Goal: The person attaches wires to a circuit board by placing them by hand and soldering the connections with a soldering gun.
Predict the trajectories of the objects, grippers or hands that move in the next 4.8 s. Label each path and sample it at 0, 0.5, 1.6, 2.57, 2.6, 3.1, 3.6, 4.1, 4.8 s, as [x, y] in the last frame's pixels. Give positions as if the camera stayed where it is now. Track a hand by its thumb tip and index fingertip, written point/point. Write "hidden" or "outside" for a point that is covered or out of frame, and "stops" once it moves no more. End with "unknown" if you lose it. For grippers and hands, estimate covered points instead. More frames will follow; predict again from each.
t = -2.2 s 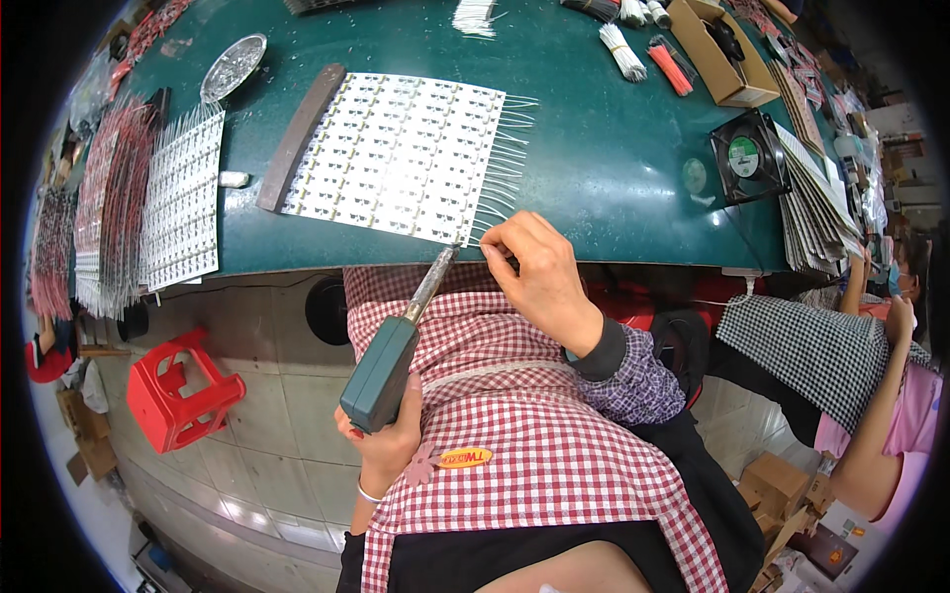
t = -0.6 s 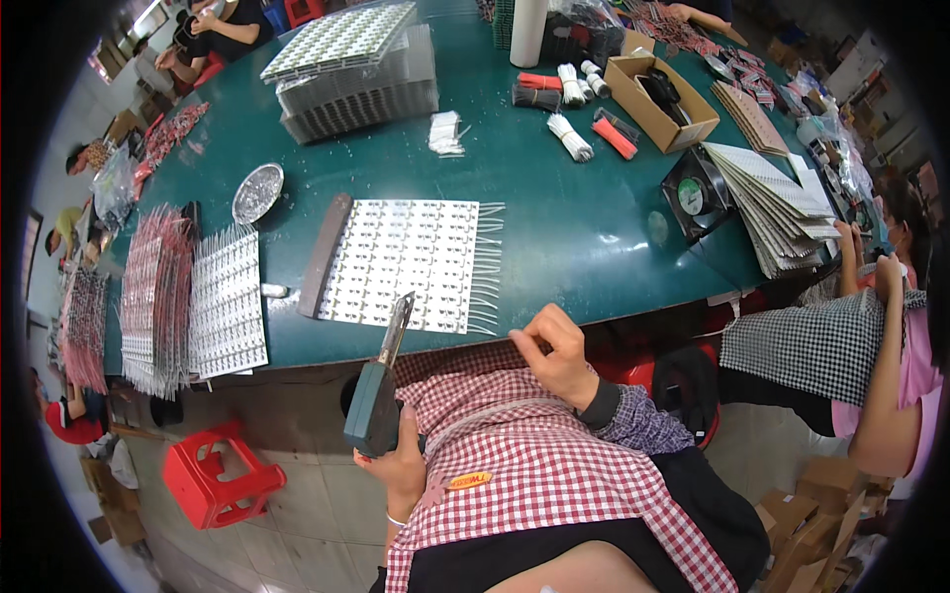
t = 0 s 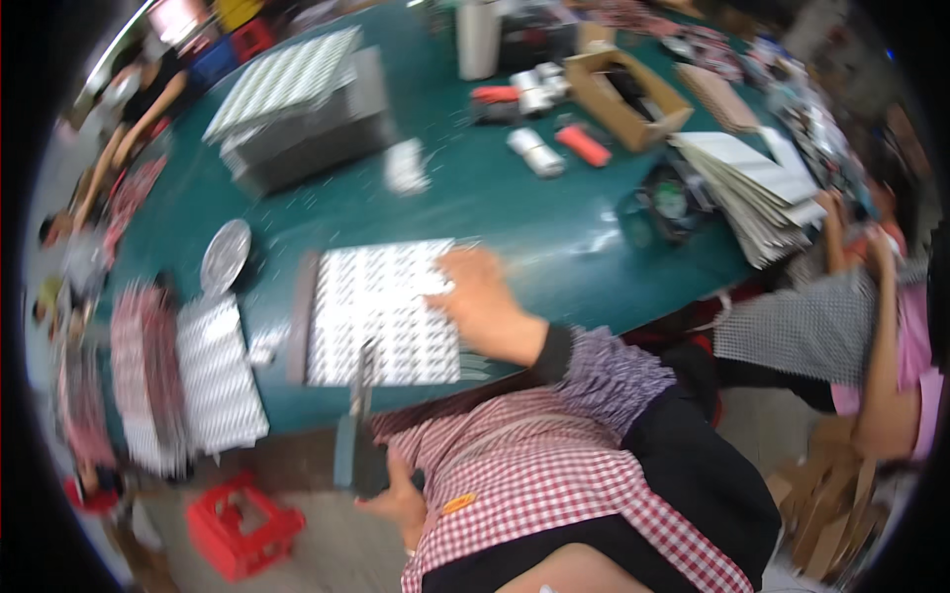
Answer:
green soldering gun: [358, 433] hidden [302, 383] [319, 336] [318, 333] [365, 352] [375, 344] [373, 347] [370, 358]
small bunch of white wires: hidden hidden hidden [402, 183] [402, 193] [420, 263] stops
left hand: [394, 459]/[379, 454] [400, 331]/[387, 333] [332, 401]/[310, 406] [349, 363]/[319, 342] [347, 361]/[319, 341] [387, 377]/[364, 362] [396, 365]/[382, 362] [396, 367]/[382, 364] [392, 374]/[379, 374]
right hand: [436, 302]/[431, 275] [462, 323]/[479, 332] [403, 184]/[402, 179] [416, 196]/[403, 194] [418, 203]/[404, 201] [448, 263]/[421, 254] stops

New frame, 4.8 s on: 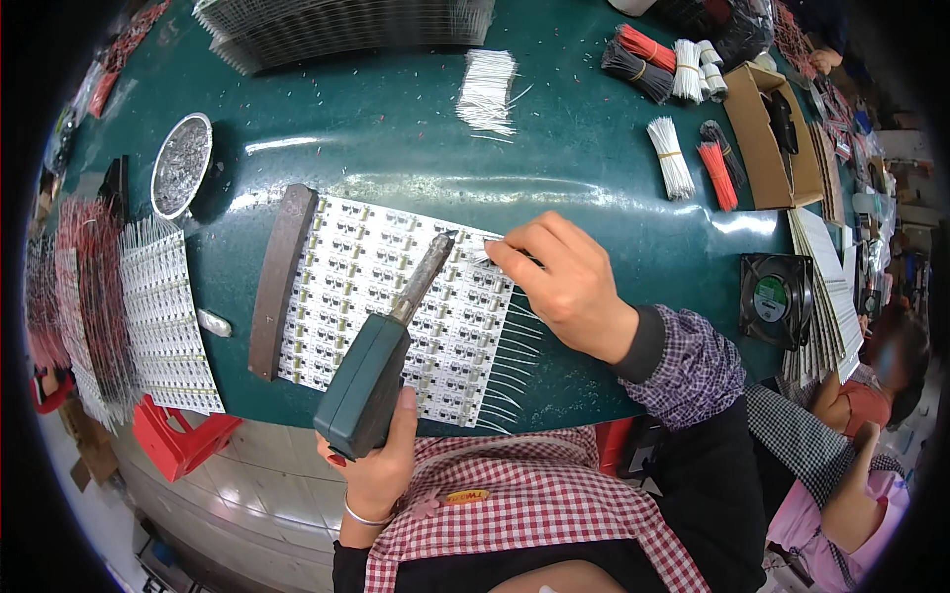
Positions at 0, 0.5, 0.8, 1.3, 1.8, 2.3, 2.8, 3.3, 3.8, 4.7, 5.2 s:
green soldering gun: [377, 356] [391, 354] [393, 354] [369, 367] [382, 365] [397, 365] [375, 377] [382, 377] [393, 372] [377, 384] [388, 383]
small bunch of white wires: [484, 252] [481, 250] [482, 252] [498, 256] [477, 259] [478, 259] [482, 262] [474, 266] [474, 266] [474, 276] [471, 276]
left hand: [406, 392]/[385, 380] [416, 394]/[399, 385] [416, 390]/[398, 380] [402, 400]/[382, 387] [409, 402]/[389, 389] [416, 401]/[400, 391] [405, 409]/[388, 399] [407, 408]/[388, 396] [413, 411]/[396, 398] stops
right hand: [521, 268]/[500, 244] [514, 269]/[496, 246] [513, 269]/[495, 245] [530, 277]/[510, 251] [513, 279]/[489, 256] [510, 280]/[490, 254] [511, 287]/[494, 259] [508, 284]/[485, 262] [502, 288]/[489, 263] [504, 302]/[488, 276] [506, 297]/[483, 274]

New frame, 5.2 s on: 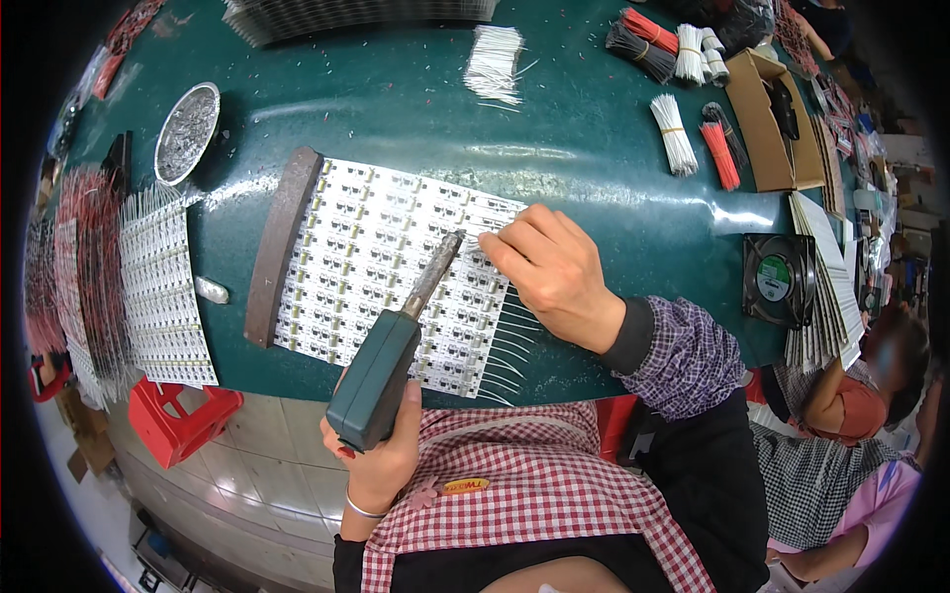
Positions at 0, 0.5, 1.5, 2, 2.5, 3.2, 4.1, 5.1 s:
green soldering gun: [387, 351] [384, 354] [390, 357] [378, 362] [392, 356] [362, 368] [384, 369] [388, 373]
small bunch of white wires: [477, 242] [477, 242] [473, 251] hidden hidden [474, 258] [472, 256] [470, 266]
left hand: [413, 386]/[395, 373] [407, 387]/[393, 376] [412, 391]/[392, 379] [404, 395]/[389, 388] [413, 390]/[395, 379] [396, 400]/[375, 380] [411, 404]/[396, 396] [409, 405]/[395, 397]

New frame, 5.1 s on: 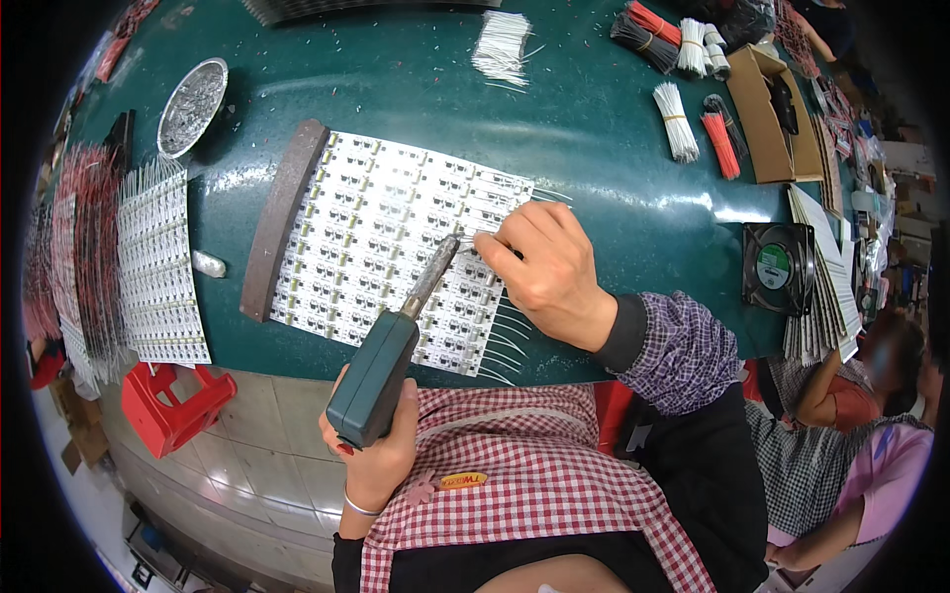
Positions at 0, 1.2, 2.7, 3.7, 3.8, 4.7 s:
green soldering gun: [386, 351] [384, 360] [384, 368] [374, 379] [376, 378] [369, 385]
small bunch of white wires: [473, 242] [470, 252] [467, 257] [467, 267] stops
left hand: [407, 385]/[393, 376] [406, 392]/[390, 382] [403, 401]/[390, 390] [400, 407]/[386, 397] [401, 407]/[387, 396] [397, 414]/[382, 404]
right hand: [500, 260]/[492, 243] [496, 268]/[491, 253] [493, 273]/[486, 255] [497, 281]/[486, 268] stops

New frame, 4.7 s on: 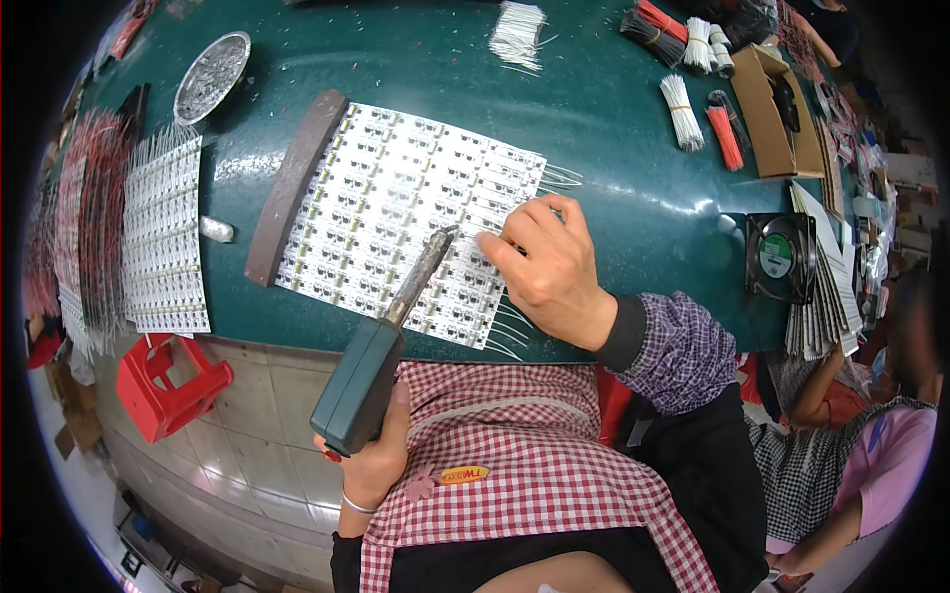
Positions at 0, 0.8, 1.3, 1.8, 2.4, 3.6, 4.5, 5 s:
green soldering gun: [371, 357] [385, 356] [355, 367] [351, 338] [347, 333] [347, 333] [361, 364] [381, 365]
small bunch of white wires: hidden hidden hidden hidden hidden [509, 58] [478, 255] [479, 257]
left hand: [399, 389]/[384, 378] [405, 388]/[391, 373] [386, 393]/[368, 372] [383, 370]/[364, 349] [373, 367]/[353, 343] [375, 364]/[353, 341] [401, 397]/[376, 373] [408, 395]/[393, 383]
right hand: [501, 256]/[495, 242] [500, 263]/[492, 248] [502, 258]/[493, 245] [531, 79]/[530, 64] [522, 54]/[524, 55] [515, 59]/[521, 57] [507, 266]/[489, 255] [512, 263]/[493, 252]

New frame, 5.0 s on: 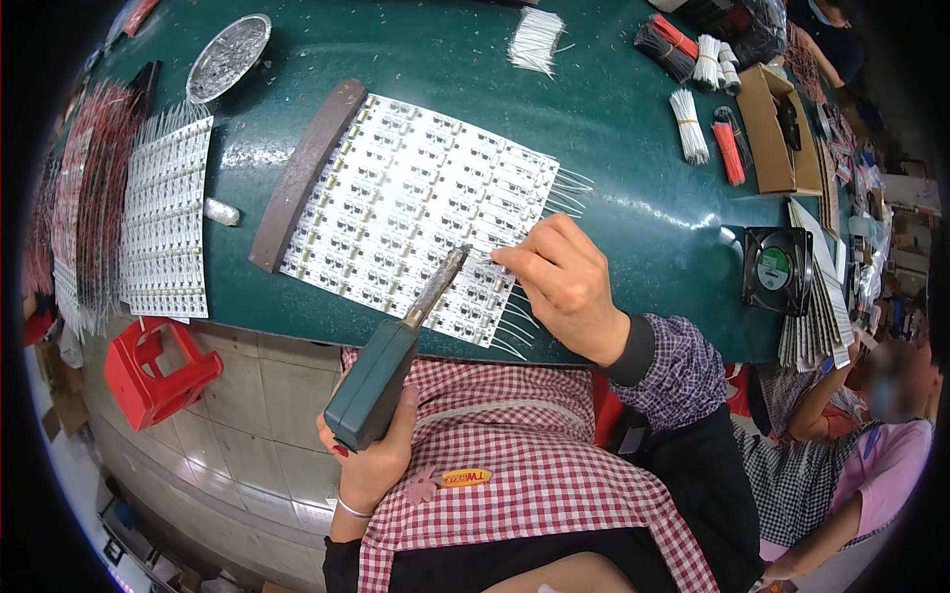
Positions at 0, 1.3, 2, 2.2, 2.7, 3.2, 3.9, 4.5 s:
green soldering gun: [384, 359] [385, 372] [376, 379] [376, 377] [377, 380] [384, 376] [364, 387] [382, 384]
small bunch of white wires: [488, 255] [478, 260] [477, 259] [481, 258] [477, 268] [474, 267] [495, 284] [470, 275]
left hand: [410, 391]/[395, 378] [403, 401]/[391, 389] [408, 403]/[384, 391] [410, 409]/[385, 390] [406, 410]/[378, 385] [410, 407]/[388, 390] [401, 418]/[375, 394] [401, 411]/[388, 403]
right hand: [520, 263]/[504, 251] [509, 273]/[492, 263] [508, 275]/[492, 263] [510, 273]/[496, 262] [504, 285]/[491, 272] [504, 285]/[491, 272] [525, 304]/[508, 287] [496, 284]/[483, 278]

